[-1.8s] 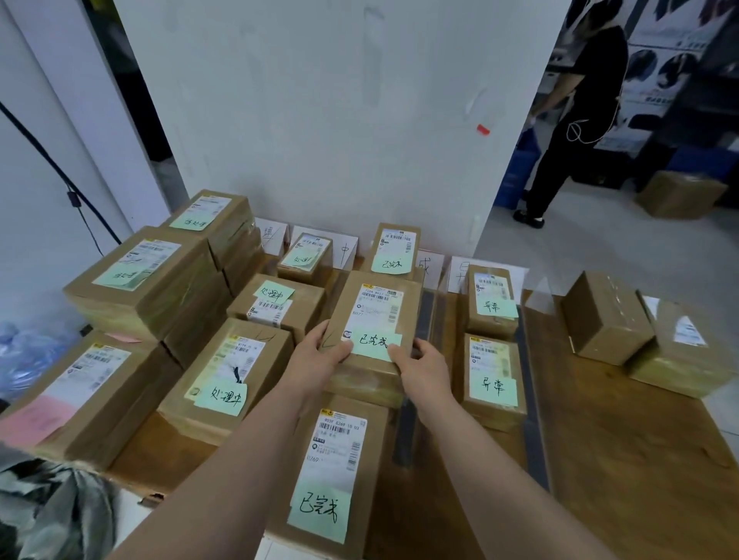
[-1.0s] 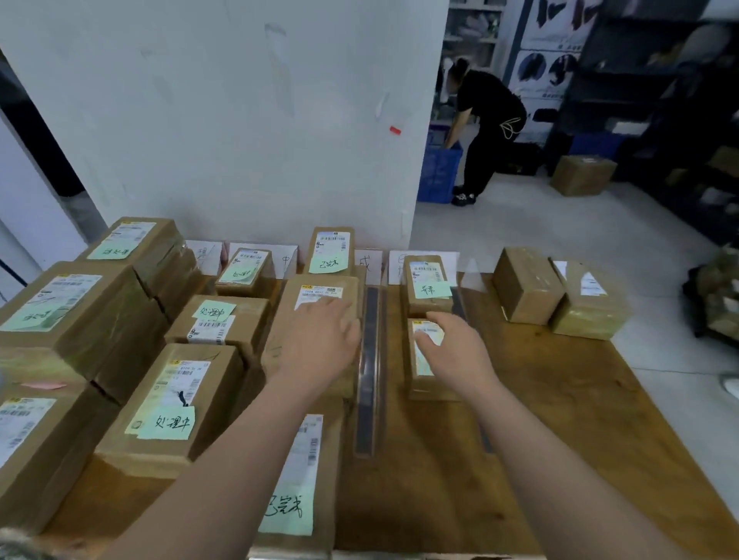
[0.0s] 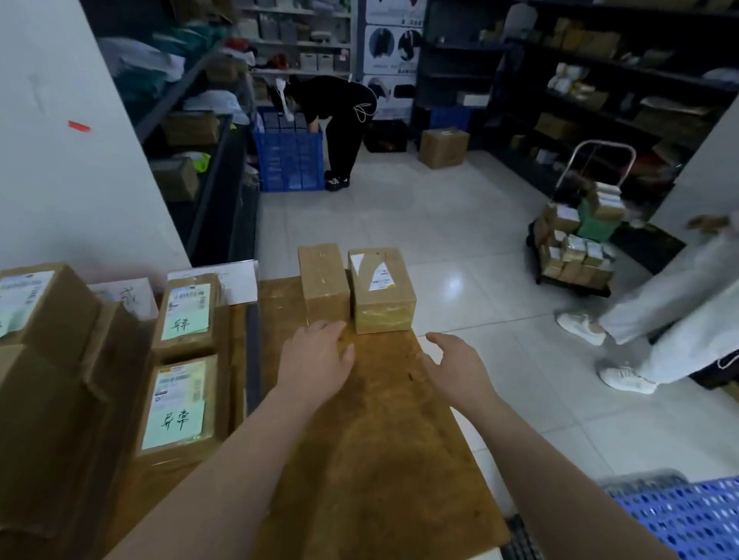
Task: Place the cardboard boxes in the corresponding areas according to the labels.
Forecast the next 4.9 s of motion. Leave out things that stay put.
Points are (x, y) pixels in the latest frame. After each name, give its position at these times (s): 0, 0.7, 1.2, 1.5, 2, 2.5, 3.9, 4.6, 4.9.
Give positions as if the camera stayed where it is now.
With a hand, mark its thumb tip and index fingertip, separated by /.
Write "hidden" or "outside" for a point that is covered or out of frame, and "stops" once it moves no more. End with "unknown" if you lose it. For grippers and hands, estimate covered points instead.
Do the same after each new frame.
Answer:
wide cardboard box with torn label and 异常 note: (381, 289) (382, 281) (392, 327) (397, 361) (408, 358) (414, 374) (391, 405) (397, 440) (402, 469)
left hand: (352, 341)/(344, 317) (378, 311)/(370, 296) (382, 344)/(370, 336) (380, 354)/(376, 354) (379, 312)/(376, 332) (379, 364)/(386, 372) (366, 412)/(334, 404) (403, 490)/(373, 477) (399, 521)/(366, 495)
right hand: (423, 350)/(423, 340) (412, 295)/(412, 291) (429, 330)/(433, 322) (435, 340)/(427, 341) (451, 301)/(435, 326) (458, 341)/(446, 355) (425, 388)/(418, 343) (425, 464)/(438, 451) (437, 493)/(441, 483)

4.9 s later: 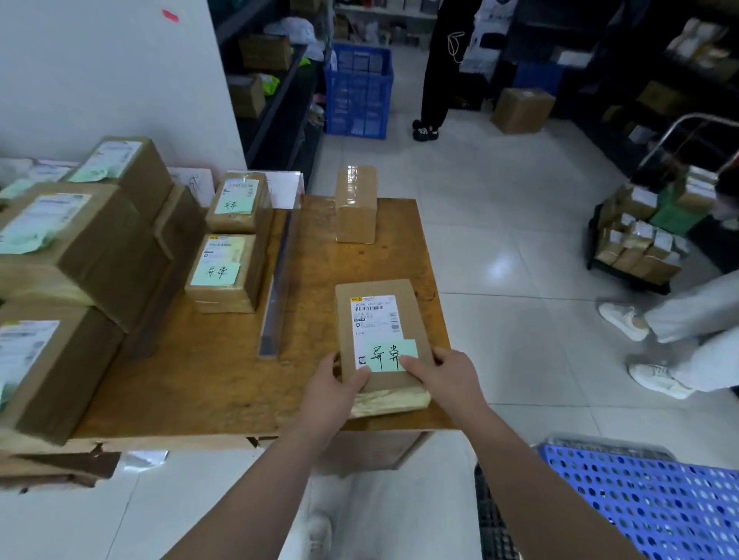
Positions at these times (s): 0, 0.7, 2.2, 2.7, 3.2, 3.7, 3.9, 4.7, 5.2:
wide cardboard box with torn label and 异常 note: (382, 343) (206, 335) (200, 334) stops
narrow cardboard box with handwritten numbers and 异常 note: (357, 203) (357, 203) (357, 203) (357, 203) (355, 195) (364, 226) (360, 236) (366, 252) (297, 175)
left hand: (366, 368)/(348, 351) (138, 353)/(127, 335) (223, 266)/(224, 240) (343, 210)/(336, 199) (381, 206)/(354, 184) (340, 222)/(351, 224) (333, 236)/(332, 233) (352, 247)/(348, 252) (272, 188)/(268, 177)
right hand: (403, 357)/(410, 357) (194, 345)/(234, 335) (286, 285)/(314, 264) (382, 226)/(395, 213) (395, 218)/(398, 211) (396, 224)/(389, 225) (394, 237)/(389, 235) (385, 251)/(388, 247) (319, 192)/(326, 178)

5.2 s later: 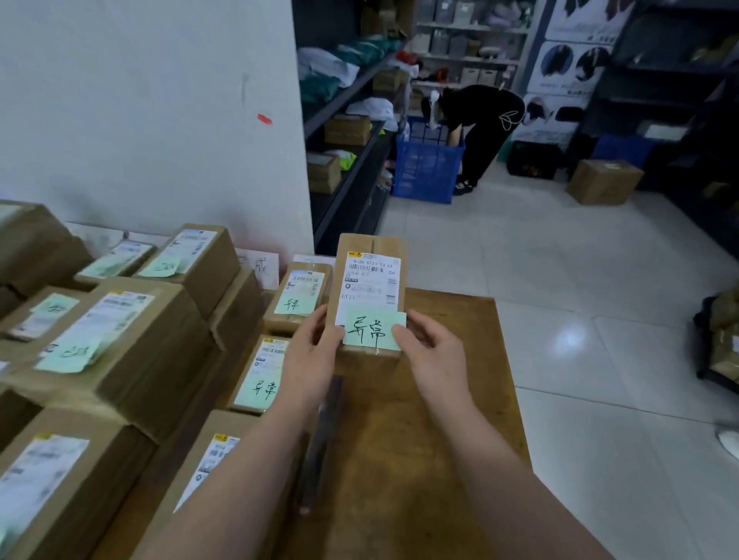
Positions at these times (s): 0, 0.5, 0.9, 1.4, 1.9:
narrow cardboard box with handwritten numbers and 异常 note: (368, 294) (275, 329) (274, 333) stops
left hand: (339, 321)/(336, 304) (237, 343)/(235, 337) (234, 342)/(237, 337) (234, 346)/(234, 339) (230, 349)/(228, 336)
right hand: (395, 330)/(404, 309) (280, 350)/(298, 337) (275, 352)/(288, 343) (274, 354)/(292, 343) (260, 351)/(278, 339)

